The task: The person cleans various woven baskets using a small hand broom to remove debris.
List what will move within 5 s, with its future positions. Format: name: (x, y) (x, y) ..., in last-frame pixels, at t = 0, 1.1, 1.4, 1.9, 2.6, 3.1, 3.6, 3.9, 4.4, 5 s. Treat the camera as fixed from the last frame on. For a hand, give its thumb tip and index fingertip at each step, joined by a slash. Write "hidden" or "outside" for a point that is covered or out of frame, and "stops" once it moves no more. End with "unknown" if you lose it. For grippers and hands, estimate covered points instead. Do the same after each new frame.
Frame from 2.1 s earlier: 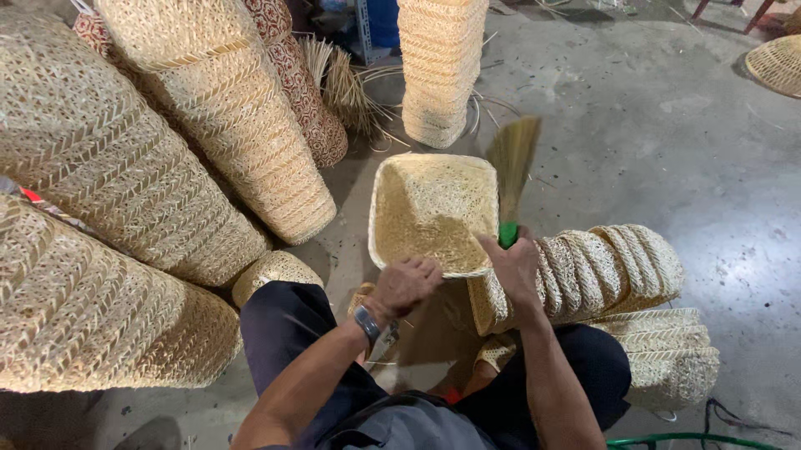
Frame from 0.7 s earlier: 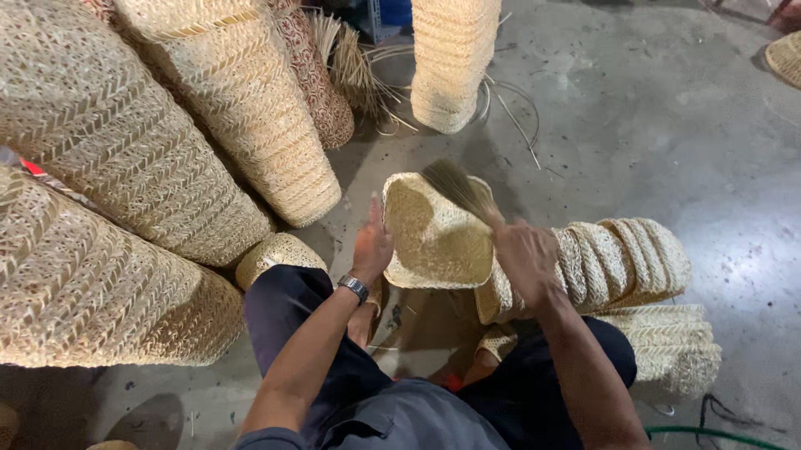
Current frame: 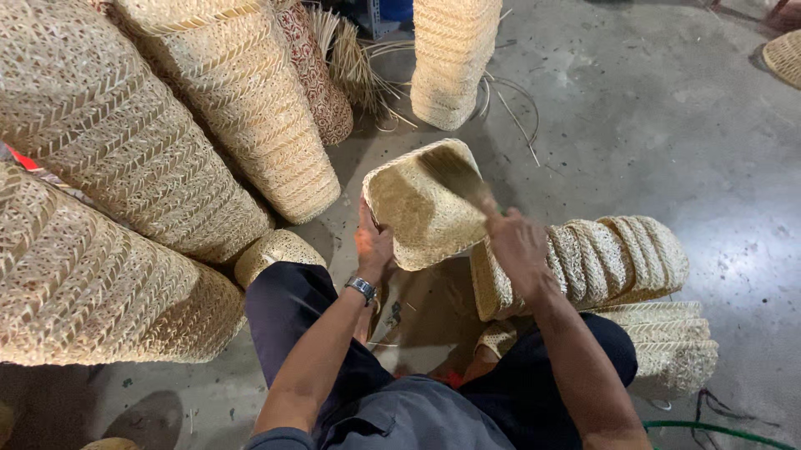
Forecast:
small hand broom with green handle: (463, 183) (534, 197) (513, 215) (483, 197) (502, 191) (516, 232) (493, 248) (482, 258) (481, 266) (481, 270)
square woven basket: (424, 204) (430, 231) (448, 250) (429, 200) (351, 159) (271, 227) (292, 260) (297, 260) (298, 264) (270, 250)
left hand: (387, 225)/(360, 192) (384, 239)/(362, 204) (403, 246)/(390, 214) (406, 232)/(409, 225) (302, 176)/(316, 169) (235, 265)/(244, 250) (287, 270)/(250, 265) (329, 263)/(302, 242) (325, 268)/(321, 254) (265, 244)/(263, 235)
right hand: (483, 230)/(479, 226) (513, 251)/(522, 253) (503, 266)/(518, 271) (497, 260)/(496, 255) (503, 249)/(505, 233) (524, 275)/(538, 265) (508, 285)/(518, 270) (503, 292)/(511, 273) (504, 296)/(512, 278) (502, 298)/(509, 278)

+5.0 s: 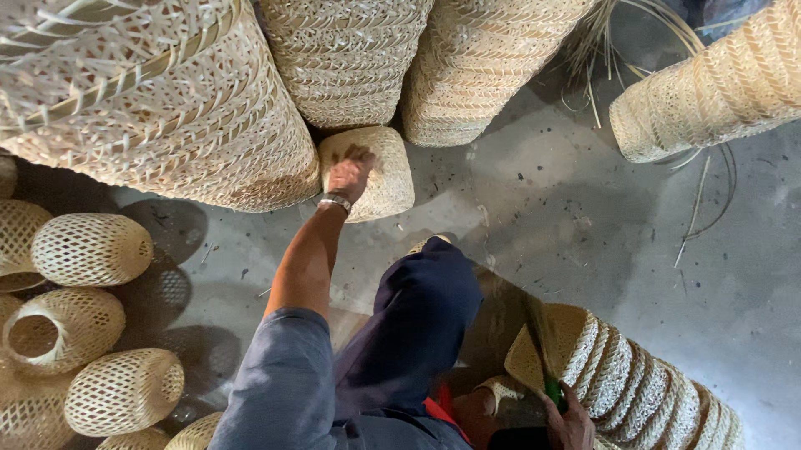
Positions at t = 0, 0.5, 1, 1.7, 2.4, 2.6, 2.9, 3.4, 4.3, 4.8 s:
small hand broom with green handle: (542, 347) (540, 347) (591, 333) (784, 388) (599, 336) (619, 354) (712, 381) (782, 411) (570, 328) (553, 351)
square woven basket: (368, 174) (372, 184) (377, 192) (394, 200) stops
square woven basket: (537, 349) (537, 349) (537, 349) (537, 349) (542, 346) (538, 342) (548, 262) (605, 310) (578, 294) (573, 295)
left hand: (368, 164)/(372, 154) (375, 176)/(381, 169) (388, 179)/(387, 160) (578, 338)/(562, 336) (572, 355)/(563, 358) (557, 332)/(544, 330) (529, 310)/(533, 304) (554, 317)/(563, 264) (539, 278)/(552, 234) (553, 279)/(559, 240)
right hand: (542, 392)/(562, 377) (539, 390)/(559, 377) (587, 392)/(604, 387) (688, 401)/(696, 415) (566, 379)/(602, 376) (575, 385)/(611, 385) (639, 382)/(631, 380) (654, 402)/(658, 390) (573, 374)/(573, 346) (566, 397)/(558, 375)

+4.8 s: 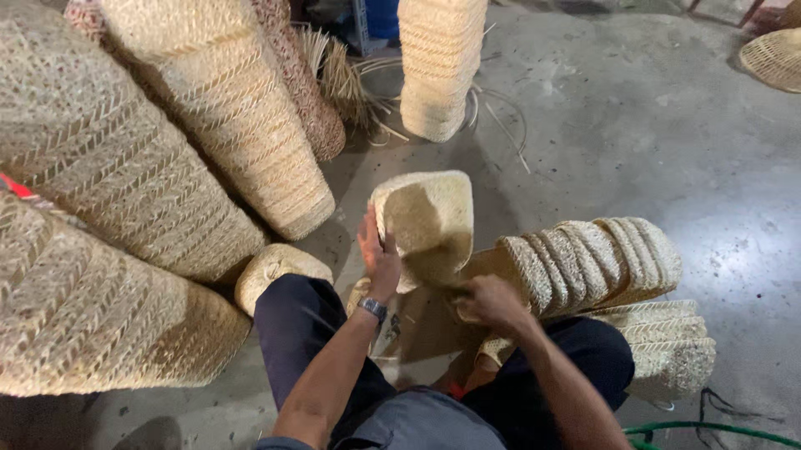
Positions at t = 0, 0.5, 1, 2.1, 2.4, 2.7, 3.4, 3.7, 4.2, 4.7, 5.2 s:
small hand broom with green handle: (437, 271) (524, 201) (519, 197) (446, 236) (457, 231) (487, 243) (479, 254) (483, 262) (473, 266) (465, 267) (537, 169)
square woven basket: (423, 229) (439, 245) (449, 238) (391, 195) (402, 204) (364, 167) (276, 248) (274, 263) (280, 270) (271, 270) (281, 269)
left hand: (391, 229)/(371, 205) (388, 239)/(382, 219) (444, 298)/(441, 288) (399, 226)/(401, 232) (388, 216)/(391, 216) (331, 182)/(335, 173) (231, 289)/(235, 274) (238, 298)/(237, 287) (240, 304)/(242, 302) (309, 283)/(271, 256) (306, 241)/(279, 212)
right hand: (464, 291)/(457, 284) (511, 252)/(523, 255) (506, 252)/(517, 253) (476, 282)/(466, 282) (498, 269)/(491, 279) (506, 282)/(506, 290) (495, 286)/(505, 286) (500, 295)/(511, 298) (494, 297)/(503, 293) (484, 294)/(494, 289) (534, 219)/(540, 227)

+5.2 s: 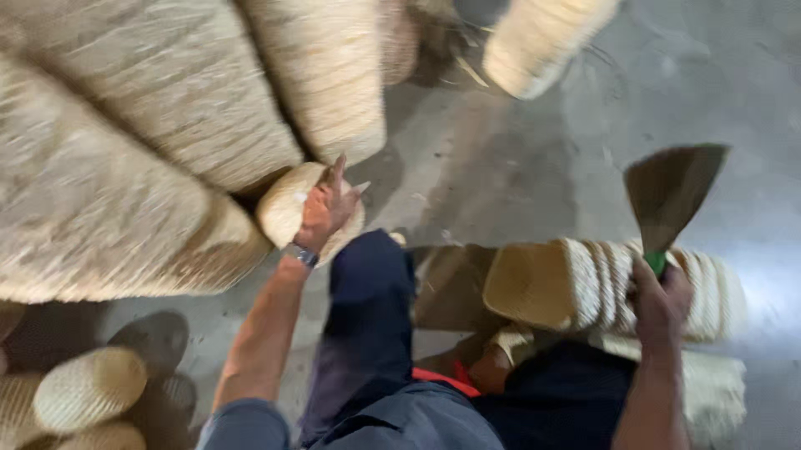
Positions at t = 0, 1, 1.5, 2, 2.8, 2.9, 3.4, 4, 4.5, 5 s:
small hand broom with green handle: (667, 202) (773, 229) (632, 227) (628, 216) (549, 229) (517, 268) (500, 309) (592, 234) (579, 225) (696, 250)
square woven basket: (531, 285) (522, 301) (498, 279) (537, 256) (504, 237) (512, 243) (506, 244) (497, 213) (520, 221) (501, 225)
left hand: (362, 194)/(342, 153) (526, 362)/(526, 329) (499, 326)/(510, 313) (527, 290)/(528, 247) (461, 239)/(454, 205) (464, 240)/(461, 196) (469, 231)/(466, 199) (446, 198)/(461, 164) (477, 217)/(467, 186) (456, 219)/(446, 188)
right hand: (636, 260)/(636, 270) (704, 272)/(706, 296) (616, 283)/(625, 296) (611, 279)/(620, 275) (562, 286)/(555, 262) (537, 311)/(529, 291) (537, 336)/(535, 319) (608, 301)/(607, 278) (574, 292)/(579, 268) (635, 307)/(643, 309)

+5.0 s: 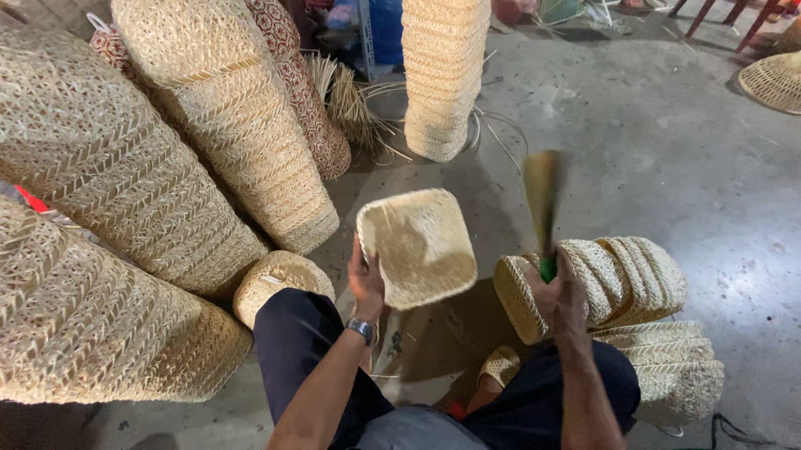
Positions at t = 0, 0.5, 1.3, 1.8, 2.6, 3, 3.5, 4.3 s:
small hand broom with green handle: (544, 212) (503, 237) (522, 245) (441, 274) (463, 223) (528, 242) (513, 255) (487, 259)
square woven basket: (417, 247) (450, 279) (408, 227) (401, 211) (373, 203) (279, 222) (275, 279) (275, 284)
left hand: (376, 253)/(358, 231) (426, 280)/(396, 253) (387, 227)/(383, 235) (367, 220)/(373, 225) (331, 203)/(336, 214) (237, 247)/(241, 245) (240, 314)/(246, 305) (283, 276)/(263, 263)
right hand: (526, 270)/(536, 270) (502, 290)/(516, 290) (538, 293)/(536, 270) (463, 300)/(457, 288) (491, 269)/(485, 255) (540, 276)/(536, 266) (525, 287)/(524, 281) (503, 292)/(506, 282)

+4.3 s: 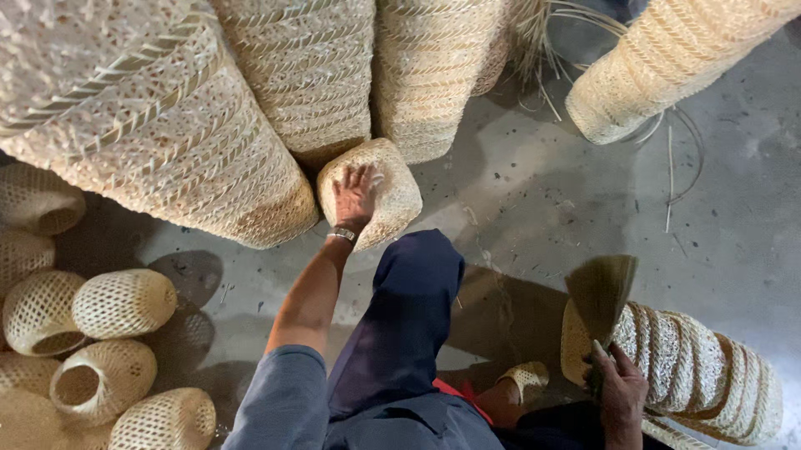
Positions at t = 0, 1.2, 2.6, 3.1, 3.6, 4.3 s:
small hand broom with green handle: (601, 304) outside (677, 315) (672, 317) (717, 279) (754, 210)
square woven basket: (578, 342) (578, 342) (583, 339) (620, 301) (582, 216) (593, 221)
stack of nested woven baskets: (658, 356) (658, 356) (650, 377) (615, 362) (574, 331) (574, 331)
left hand: (381, 188)/(370, 164) (566, 257)/(564, 252) (631, 351)/(621, 344) (613, 320)/(607, 321) (578, 262)/(568, 253) (560, 272)/(569, 269)
right hand: (598, 349)/(604, 337) (773, 355)/(776, 355) (655, 348)/(664, 358) (646, 353)/(651, 365) (680, 326)/(694, 334) (681, 261)/(688, 271)

